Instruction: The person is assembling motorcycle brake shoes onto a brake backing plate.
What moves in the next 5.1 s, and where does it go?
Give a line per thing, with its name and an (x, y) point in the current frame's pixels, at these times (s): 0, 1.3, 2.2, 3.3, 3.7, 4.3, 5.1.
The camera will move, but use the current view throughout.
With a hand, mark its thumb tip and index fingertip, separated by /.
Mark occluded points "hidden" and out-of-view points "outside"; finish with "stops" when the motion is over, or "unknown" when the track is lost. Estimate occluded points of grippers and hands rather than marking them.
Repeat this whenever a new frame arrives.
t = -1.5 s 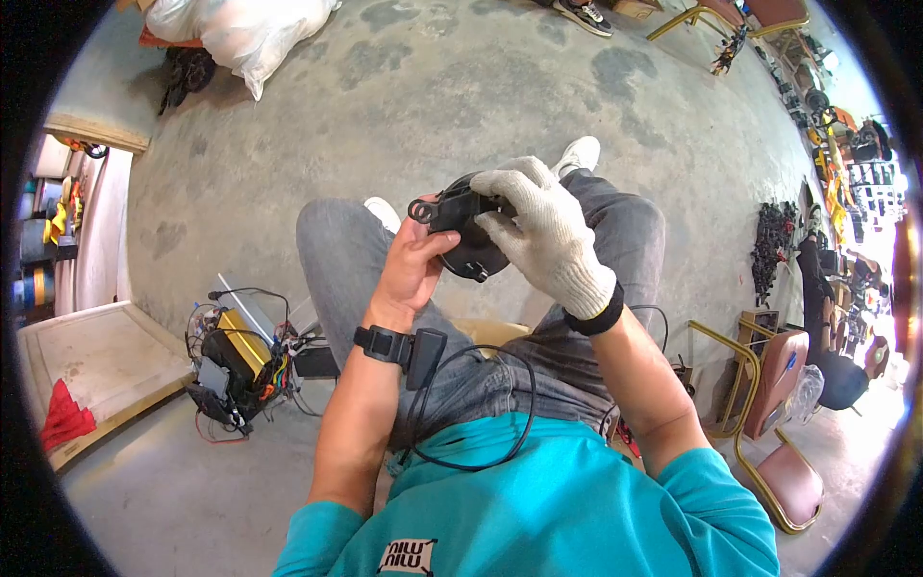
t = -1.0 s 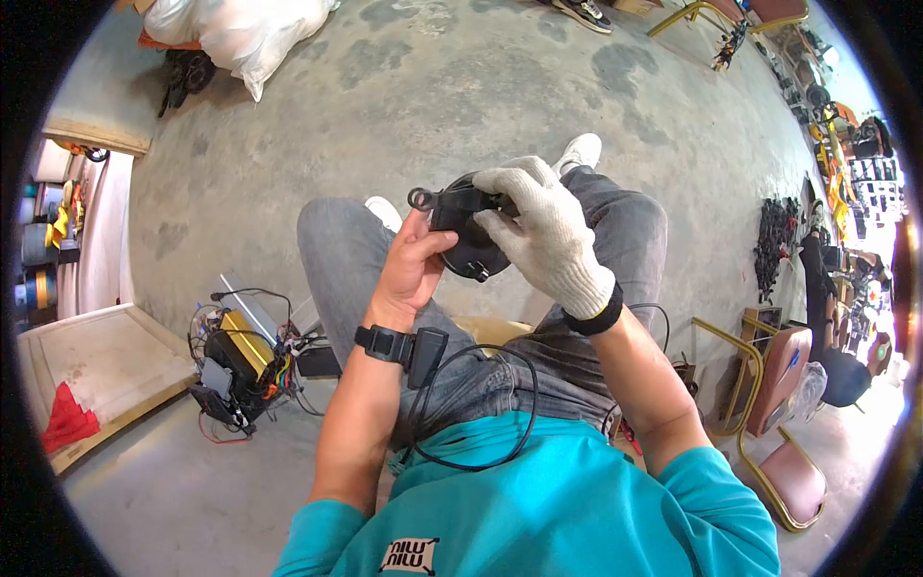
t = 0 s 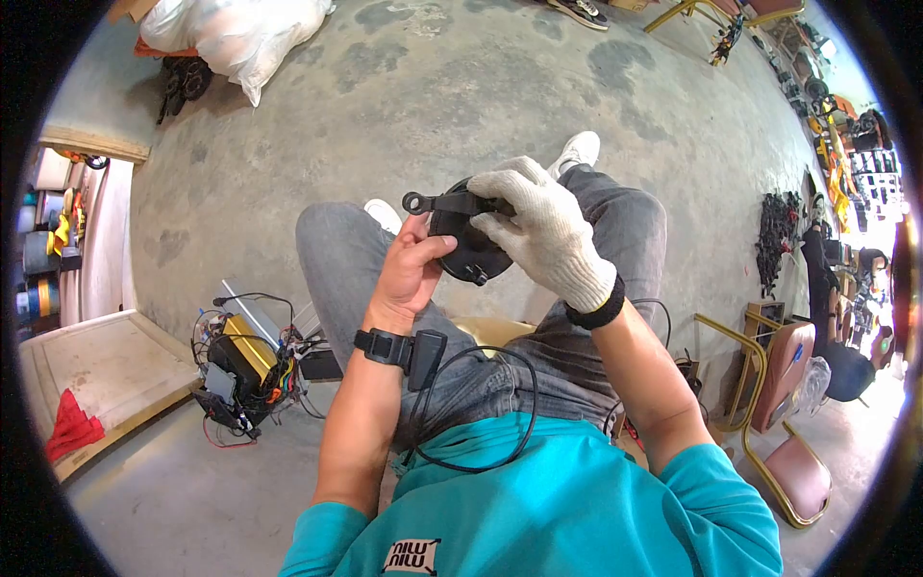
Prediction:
black round brake backing plate with shoes: (473, 232) (482, 240) (493, 263) (491, 265) (493, 258) (489, 262) (511, 275)
black brake lever arm: (447, 203) (447, 218) (470, 204) (468, 205) (468, 210) (444, 225) (460, 279)
left hand: (446, 241)/(455, 204) (452, 256)/(459, 205) (463, 222)/(467, 208) (457, 237)/(444, 215) (460, 237)/(469, 234) (451, 235)/(467, 228) (425, 226)/(477, 254)
right hand: (485, 218)/(476, 186) (490, 217)/(504, 172) (498, 221)/(489, 210) (498, 225)/(491, 212) (510, 210)/(493, 208) (514, 194)/(486, 209) (499, 225)/(494, 233)

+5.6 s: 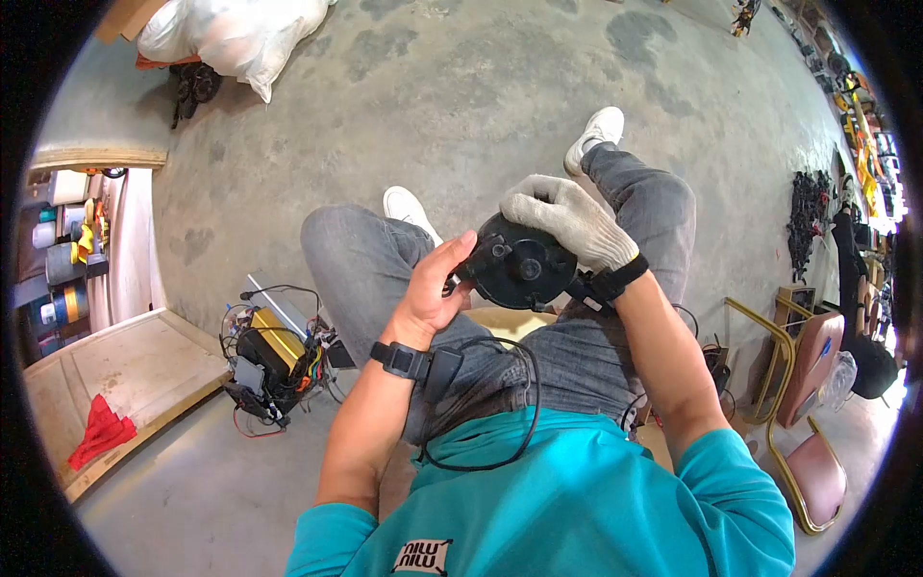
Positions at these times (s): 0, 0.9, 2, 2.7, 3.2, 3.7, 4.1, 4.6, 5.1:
black round brake backing plate with shoes: (521, 261) (500, 246) (426, 162) (434, 182) (449, 168) (468, 205) (482, 210) (493, 202) (507, 206)
black brake lever arm: (476, 264) (468, 246) (386, 169) (397, 193) (420, 184) (438, 220) (455, 228) hidden hidden
small metal bolt: hidden hidden (504, 228) (510, 203) (488, 147) (494, 199) (508, 209) (527, 212) hidden
left hand: (458, 234)/(480, 241) (441, 219)/(464, 217) (362, 150)/(390, 139) (396, 203)/(380, 171) (403, 169)/(408, 158) (405, 190)/(429, 220) (419, 193)/(435, 236) (458, 212)/(448, 225) (504, 240)/(463, 224)
right hand: (508, 207)/(512, 219) (503, 187)/(502, 196) (511, 233)/(514, 239) (506, 204)/(511, 208) (500, 152)/(503, 138) (509, 212)/(514, 192) (524, 226)/(529, 200) (548, 231)/(548, 199) (565, 233)/(580, 216)

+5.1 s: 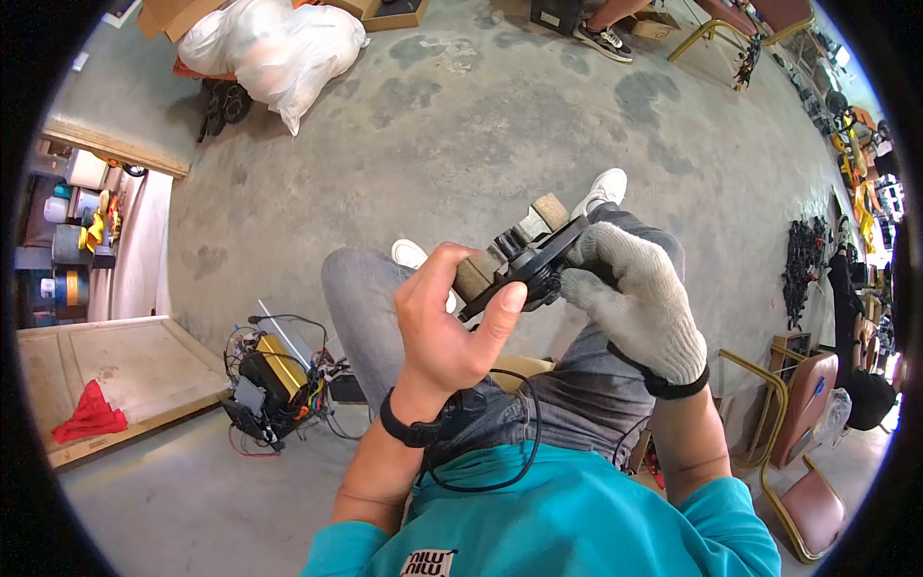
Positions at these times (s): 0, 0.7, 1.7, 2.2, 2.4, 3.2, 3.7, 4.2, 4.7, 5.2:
black round brake backing plate with shoes: (521, 258) (522, 267) (531, 269) (563, 268) (594, 259) (613, 246) (612, 243) stops
small metal bolt: hidden hidden (564, 268) (587, 262) (617, 256) (625, 248) (628, 243) (627, 244) (624, 242) (616, 241)
left hand: (517, 284)/(484, 271) (536, 299)/(489, 274) (478, 267)/(488, 275) (527, 235)/(526, 267) (591, 226)/(548, 255) (606, 225)/(574, 247) (600, 217)/(575, 239) (605, 221)/(577, 241) (600, 219)/(575, 240) (615, 231)/(579, 236)
right hand: (565, 282)/(578, 268) (571, 280)/(582, 283) (575, 289)/(584, 291) (590, 278)/(601, 271) (620, 270)/(626, 268) (630, 261)/(633, 263) (631, 254)/(636, 255) (639, 255)/(635, 261) (633, 251)/(628, 256) (627, 250)/(627, 254)

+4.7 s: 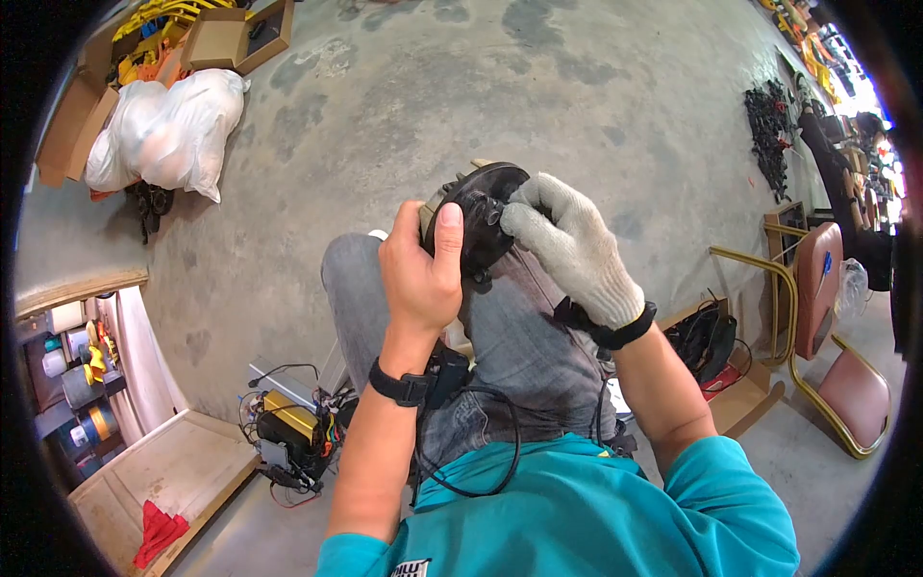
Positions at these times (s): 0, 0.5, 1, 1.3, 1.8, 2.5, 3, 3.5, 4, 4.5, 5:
black round brake backing plate with shoes: (477, 219) (469, 223) (465, 222) (463, 222) (463, 223) (451, 223) (457, 222) (460, 223) (462, 224) stops
black brake lever arm: hidden hidden hidden hidden hidden (430, 242) (441, 235) (443, 239) (446, 238) (449, 240) (454, 237)
small metal bolt: (502, 208) (491, 211) (495, 210) (490, 210) hidden hidden (475, 209) (477, 208) (479, 211) hidden hidden
left hand: (447, 203)/(438, 232) (462, 214)/(441, 226) (416, 209)/(426, 241) (407, 210)/(420, 245) (415, 212)/(425, 228) (380, 204)/(433, 199) (373, 203)/(423, 236) (380, 204)/(417, 242) (386, 207)/(419, 240) (389, 211)/(428, 235) (393, 212)/(430, 234)
right hand: (510, 218)/(515, 221) (501, 220)/(511, 220) (495, 228)/(508, 195) (491, 238)/(497, 198) (465, 242)/(483, 201) (453, 244)/(473, 203) (485, 225)/(491, 198) (497, 215)/(500, 203) (497, 219)/(500, 212) (497, 214)/(498, 221) (499, 230)/(495, 208)

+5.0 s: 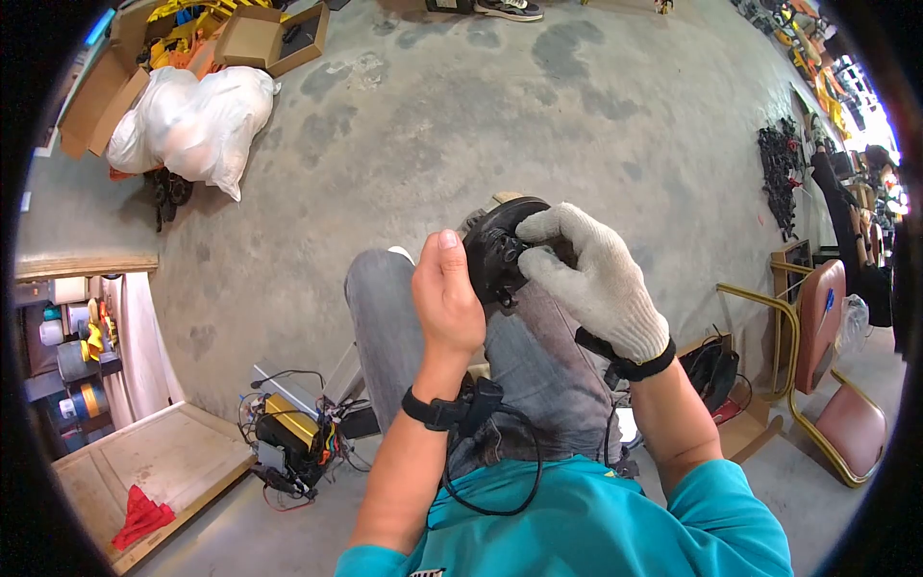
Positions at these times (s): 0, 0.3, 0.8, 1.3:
black brake lever arm: (492, 261) (489, 261) (476, 258) (459, 252)
left hand: (438, 232)/(468, 256) (441, 231)/(465, 258) (430, 224)/(457, 251) (427, 209)/(464, 222)
right hand: (536, 257)/(533, 237) (531, 260)/(531, 232) (520, 258)/(523, 228) (509, 249)/(486, 185)

